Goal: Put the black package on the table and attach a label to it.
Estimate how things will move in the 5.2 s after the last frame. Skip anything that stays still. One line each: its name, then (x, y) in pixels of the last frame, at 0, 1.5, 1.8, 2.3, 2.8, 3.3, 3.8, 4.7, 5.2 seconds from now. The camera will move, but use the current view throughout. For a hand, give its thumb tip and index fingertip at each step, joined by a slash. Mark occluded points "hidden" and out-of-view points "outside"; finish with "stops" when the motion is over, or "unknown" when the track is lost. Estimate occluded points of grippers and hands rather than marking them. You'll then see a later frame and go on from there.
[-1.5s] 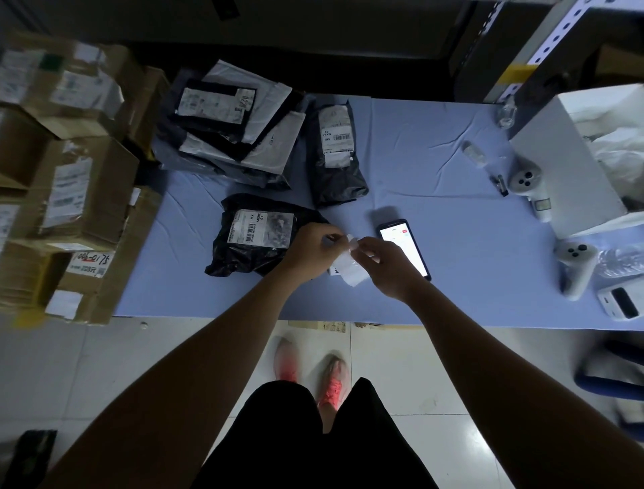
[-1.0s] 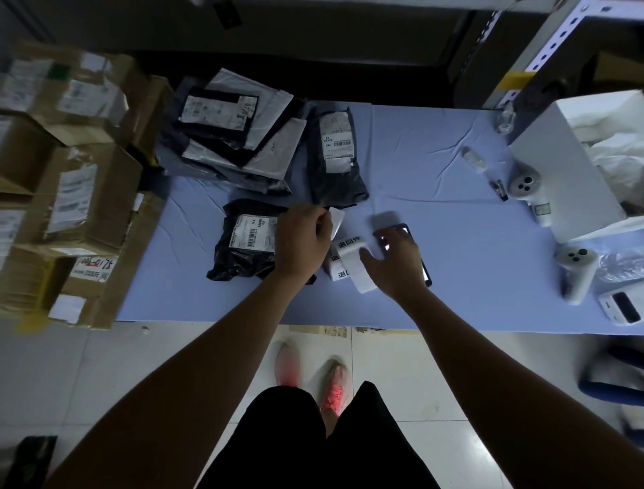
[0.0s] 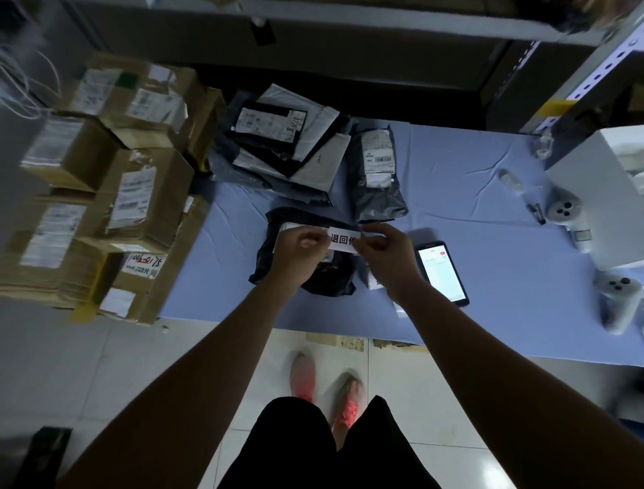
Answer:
bulky black plastic package: (305, 254) (301, 255) (266, 281) (62, 406) outside outside outside (106, 284) (110, 285)
white sticker label with black characters: (343, 240) (319, 249) (285, 266) (90, 369) outside outside outside (112, 278) (109, 280)
left hand: (327, 239)/(328, 242) (291, 262)/(282, 243) (257, 288)/(243, 268) (50, 413)/(22, 387) outside outside outside unknown
right hand: (354, 244)/(360, 232) (334, 259)/(343, 241) (305, 276)/(308, 253) (116, 384)/(121, 343) outside outside outside/(11, 236) (116, 279)/(115, 268) (101, 264)/(104, 254)

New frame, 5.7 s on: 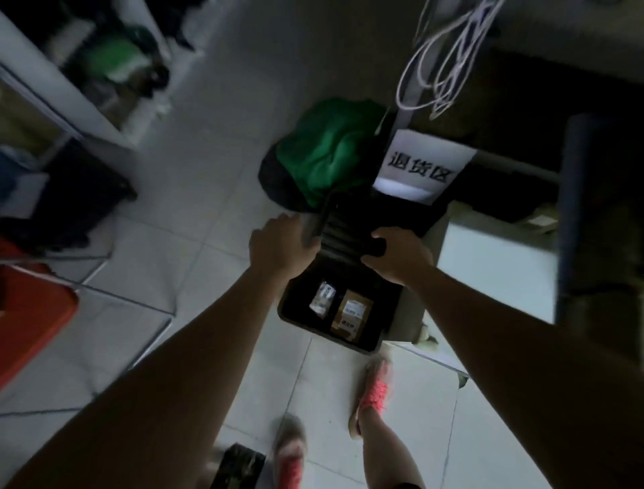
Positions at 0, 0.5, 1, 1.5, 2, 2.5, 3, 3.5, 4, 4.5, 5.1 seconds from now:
left hand: (317, 235)/(297, 228) (522, 351)/(477, 309) unknown
right hand: (362, 256)/(372, 231) (592, 396)/(618, 334) unknown

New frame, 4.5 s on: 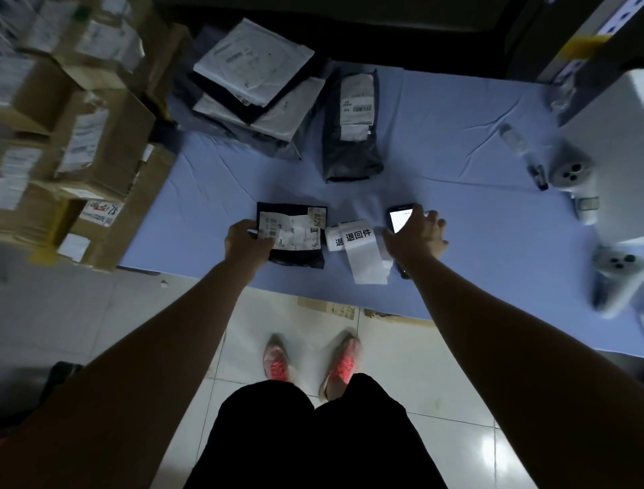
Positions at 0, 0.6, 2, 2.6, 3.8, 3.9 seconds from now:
small flat black package: (291, 235) (289, 228) (272, 215) stops
black smartphone: (408, 234) (401, 220) (346, 228) (408, 233) (420, 234) (420, 234)
white label roll with backing strip: (357, 246) (357, 246) (357, 246) (357, 246) (368, 230) (368, 233)
white sticker label with black characters: (358, 235) (358, 235) (358, 235) (358, 235) (377, 212) (375, 210)
left hand: (270, 243)/(266, 234) (267, 228)/(262, 214) (231, 208)/(242, 195) (306, 228)/(302, 218) (363, 211)/(354, 224) (362, 210)/(353, 220)
right hand: (381, 230)/(416, 209) (378, 215)/(410, 195) (317, 250)/(330, 196) (384, 225)/(415, 204) (369, 211)/(368, 220) (368, 210)/(366, 220)

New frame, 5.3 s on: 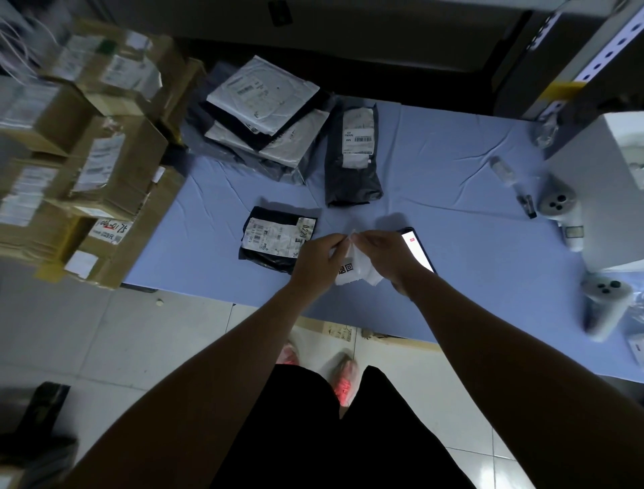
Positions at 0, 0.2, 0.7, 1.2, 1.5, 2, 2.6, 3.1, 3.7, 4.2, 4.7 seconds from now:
left hand: (346, 239)/(348, 245) (347, 235)/(346, 228) (341, 229)/(342, 232) (337, 234)/(338, 240) (352, 239)/(350, 239) (348, 240)/(348, 243) (345, 240)/(345, 244) (349, 253)/(348, 243) (350, 249)/(352, 249) stops
right hand: (353, 233)/(349, 246) (352, 233)/(348, 243) (350, 228)/(344, 231) (351, 236)/(348, 243) (354, 240)/(351, 245) (357, 243)/(356, 251) (355, 246)/(353, 249) (374, 244)/(374, 239) (370, 243)/(372, 236) (366, 241)/(366, 235) (365, 244)/(365, 238)

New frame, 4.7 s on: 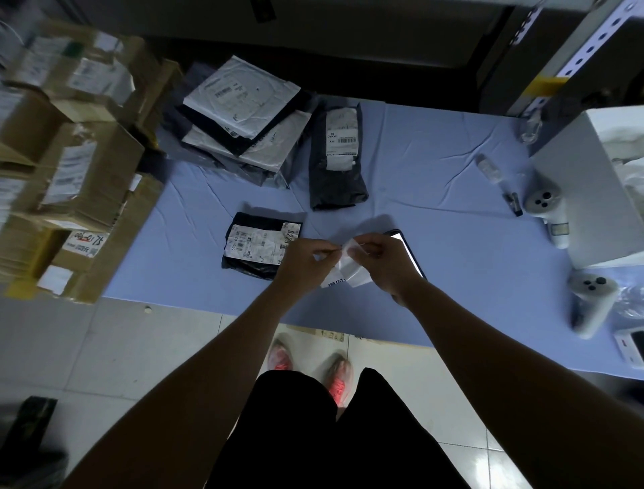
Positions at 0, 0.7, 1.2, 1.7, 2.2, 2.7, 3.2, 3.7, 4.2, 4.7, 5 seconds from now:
small flat black package: (261, 246) (261, 246) (261, 246) (261, 246) (261, 246) (261, 246) (253, 246) (216, 246) outside outside outside
white sticker label with black characters: (347, 249) (313, 215) (305, 230) (266, 223) (268, 224) (270, 231) (263, 233) (227, 229) outside outside outside
left hand: (336, 251)/(339, 252) (295, 214)/(299, 223) (296, 237)/(291, 228) (257, 218)/(256, 219) (256, 220)/(258, 225) (260, 232)/(260, 222) (240, 239)/(233, 227) (188, 242)/(189, 221) outside outside outside
right hand: (350, 250)/(350, 243) (358, 250)/(367, 241) (311, 225)/(314, 214) (281, 224)/(284, 216) (282, 226)/(286, 221) (272, 233)/(275, 231) (278, 246)/(290, 235) (254, 240)/(255, 228) (6, 289)/(5, 268) outside outside

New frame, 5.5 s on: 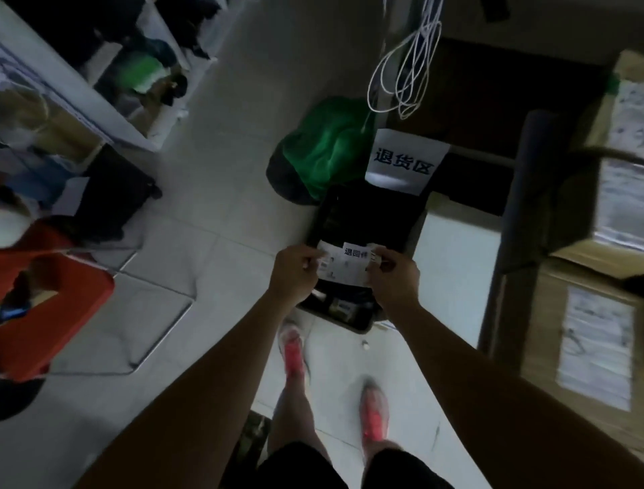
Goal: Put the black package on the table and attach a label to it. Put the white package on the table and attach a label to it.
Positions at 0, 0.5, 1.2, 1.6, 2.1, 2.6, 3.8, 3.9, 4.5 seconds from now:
small flat black package: (345, 269) (346, 224) (342, 248) (345, 247) (345, 247) (345, 247) hidden hidden hidden
white sticker label with black characters: (356, 252) (352, 213) (346, 240) (344, 239) (344, 239) hidden hidden hidden hidden
left hand: (316, 261)/(324, 255) (324, 222)/(331, 212) (326, 249)/(330, 241) (336, 236)/(334, 221) (369, 183)/(378, 154) outside outside outside outside
right hand: (376, 261)/(376, 249) (361, 226)/(365, 216) (353, 251)/(354, 245) (352, 237)/(357, 227) (389, 201)/(408, 180) outside outside outside outside

